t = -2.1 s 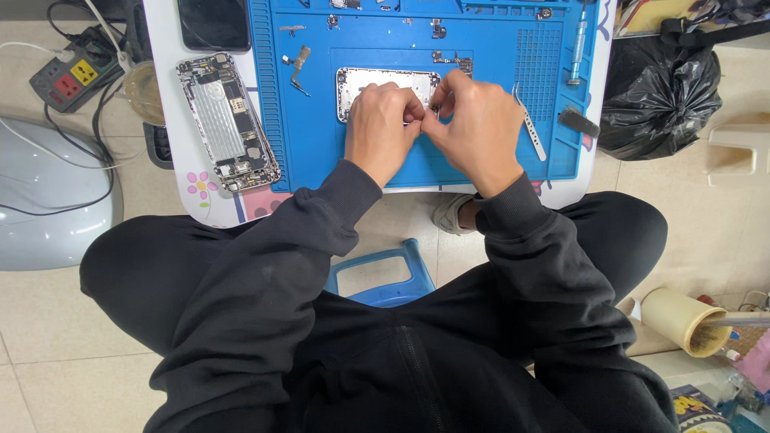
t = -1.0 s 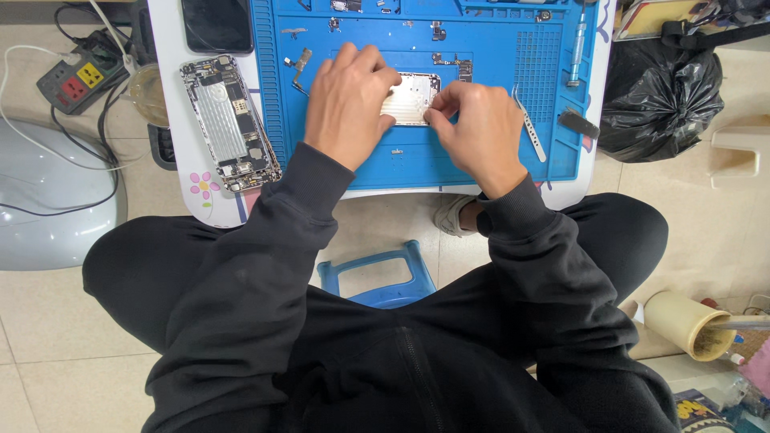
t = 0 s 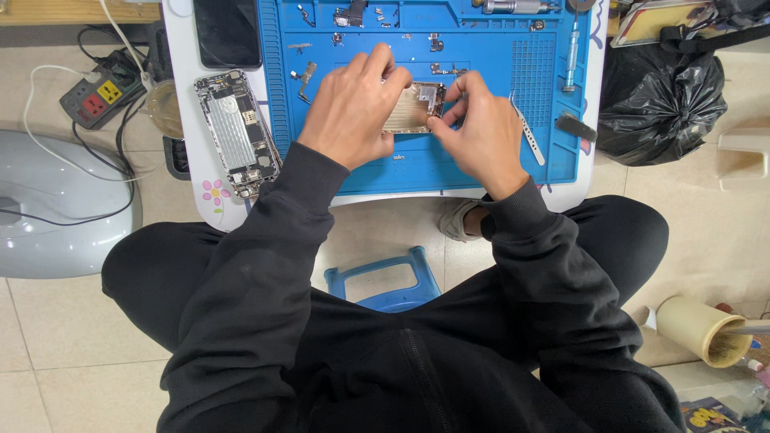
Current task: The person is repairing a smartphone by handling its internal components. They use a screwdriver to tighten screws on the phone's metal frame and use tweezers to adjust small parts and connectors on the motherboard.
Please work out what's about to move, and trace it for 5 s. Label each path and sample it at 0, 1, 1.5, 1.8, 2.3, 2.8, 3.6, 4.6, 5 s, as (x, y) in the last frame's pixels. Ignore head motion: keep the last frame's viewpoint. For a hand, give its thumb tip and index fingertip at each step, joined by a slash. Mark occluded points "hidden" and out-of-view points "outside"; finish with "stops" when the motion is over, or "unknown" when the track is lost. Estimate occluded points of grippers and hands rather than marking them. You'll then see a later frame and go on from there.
silver phone back housing: (395, 107) (406, 166) (420, 166) (422, 169) stops
left hand: (379, 129)/(389, 92) (411, 115)/(414, 88) (424, 116)/(427, 100) (425, 118)/(424, 108) (422, 119)/(420, 113) (422, 118)/(423, 110) (422, 118)/(422, 111) (411, 119)/(401, 129) (412, 116)/(409, 125)
right hand: (434, 120)/(453, 101) (422, 121)/(406, 101) (442, 115)/(428, 96) (444, 123)/(431, 100) (446, 121)/(430, 106) (443, 123)/(429, 105) (441, 124)/(428, 106) (431, 130)/(415, 115) (436, 127)/(418, 116)

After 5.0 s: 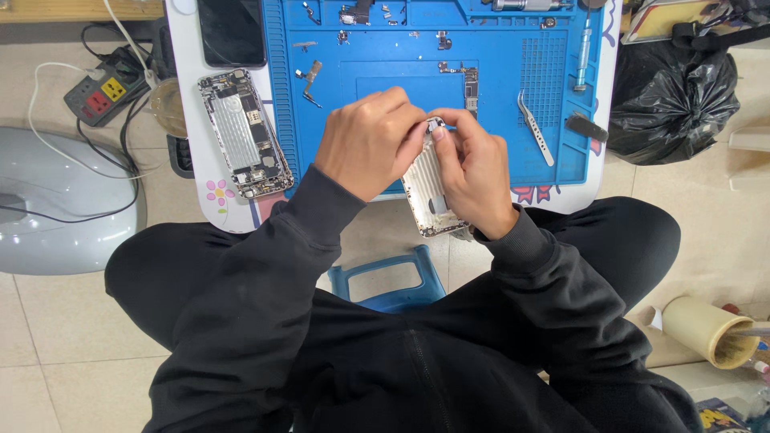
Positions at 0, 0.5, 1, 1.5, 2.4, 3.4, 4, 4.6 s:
left hand: (421, 117)/(417, 126) (420, 117)/(418, 126) (424, 124)/(421, 133) (424, 119)/(423, 126) (425, 117)/(436, 113) (433, 120)/(435, 103) (436, 125)/(440, 109) (439, 125)/(439, 112)
right hand: (446, 129)/(427, 117) (437, 132)/(426, 114) (438, 133)/(426, 117) (445, 128)/(426, 115) (450, 126)/(434, 112) (469, 122)/(455, 106) (456, 129)/(453, 115) (455, 131)/(452, 116)

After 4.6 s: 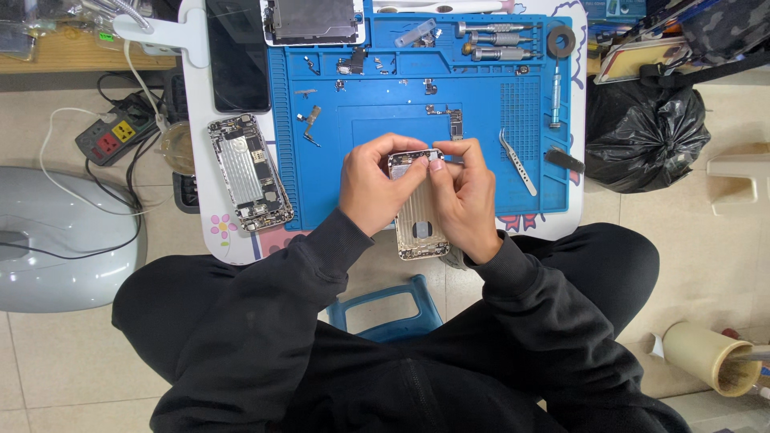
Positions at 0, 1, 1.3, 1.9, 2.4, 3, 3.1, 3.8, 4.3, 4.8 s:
silver phone back housing: (419, 203) (400, 163) (399, 145) (391, 137) stops
light blue precision screwdriver: (556, 93) (556, 93) (556, 93) (556, 93) (556, 93) (553, 93) (557, 90) (547, 127) (528, 148) (523, 147)
left hand: (426, 161)/(426, 149) (396, 138)/(407, 122) (421, 163)/(410, 113) (393, 169)/(401, 111) (401, 173)/(401, 117) (399, 174)/(400, 119) (398, 175)/(399, 121) (366, 164)/(358, 169) (340, 188)/(336, 202) (345, 195)/(338, 203)
right hand: (442, 165)/(438, 152) (447, 147)/(448, 144) (448, 149)/(449, 149) (501, 115)/(499, 112) (581, 83)/(586, 93) (550, 96)/(560, 104) (560, 97)/(565, 103) (566, 117)/(563, 119) (521, 123)/(521, 143) (521, 122)/(496, 143)

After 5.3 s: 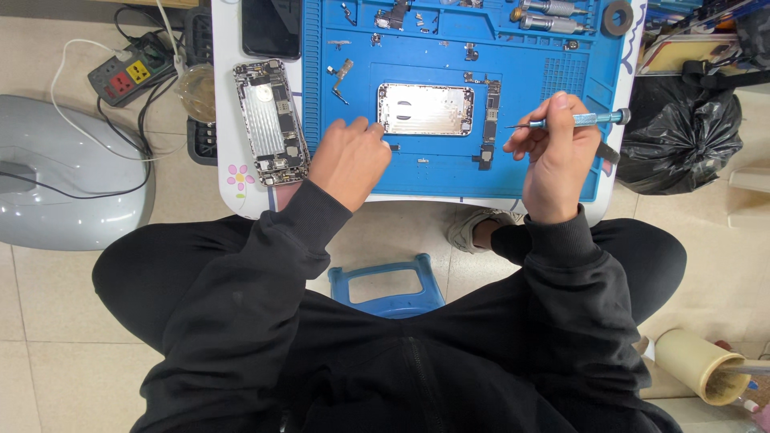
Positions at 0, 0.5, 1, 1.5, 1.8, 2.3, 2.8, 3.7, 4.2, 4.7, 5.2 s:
light blue precision screwdriver: (573, 120) (562, 119) (598, 114) (597, 116) (592, 118) (589, 118) (592, 117) (582, 120) stops
left hand: (366, 159)/(366, 162) (434, 145)/(429, 150) (485, 115)/(496, 116) (487, 123)/(495, 126) (487, 124)/(495, 125) (485, 124)/(492, 126) (480, 126)/(488, 116) (482, 125)/(485, 122) (480, 125)/(485, 123) (481, 125)/(485, 124) (476, 121)/(486, 115)
right hand: (565, 96)/(537, 118) (549, 110)/(530, 118) (540, 114)/(537, 118) (520, 120)/(524, 123) (520, 119)/(521, 122) (517, 119)/(519, 122) (521, 117)/(523, 120) (515, 120)/(517, 122) stops

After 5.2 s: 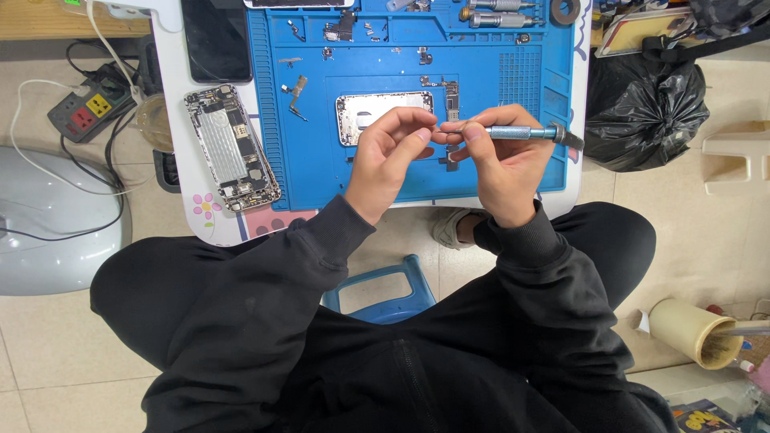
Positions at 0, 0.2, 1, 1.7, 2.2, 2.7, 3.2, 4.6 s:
light blue precision screwdriver: (504, 132) (510, 122) (463, 108) (455, 110) (452, 111) (447, 114) (448, 110) (438, 112)
left hand: (429, 130)/(439, 122) (414, 131)/(422, 125) (407, 154)/(418, 131) (397, 160)/(420, 129) stops
right hand: (463, 124)/(467, 125) (472, 111)/(474, 117) (437, 103)/(443, 118) (430, 107)/(437, 120) (428, 108)/(434, 117) (425, 112)/(430, 119) (424, 114)/(443, 83) (432, 103)/(448, 119)

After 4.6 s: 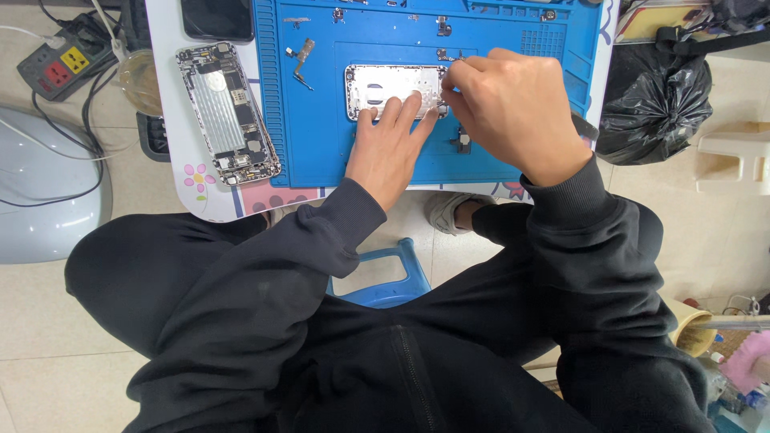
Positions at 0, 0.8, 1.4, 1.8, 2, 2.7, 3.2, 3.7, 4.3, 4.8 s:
right hand: (455, 79)/(472, 98) (455, 88)/(478, 103) (455, 95)/(477, 98) (455, 100)/(482, 111) (462, 93)/(480, 111) (455, 88)/(483, 112) (468, 87)/(471, 100) (459, 98)/(466, 95) (447, 97)/(481, 102) (450, 96)/(480, 110)

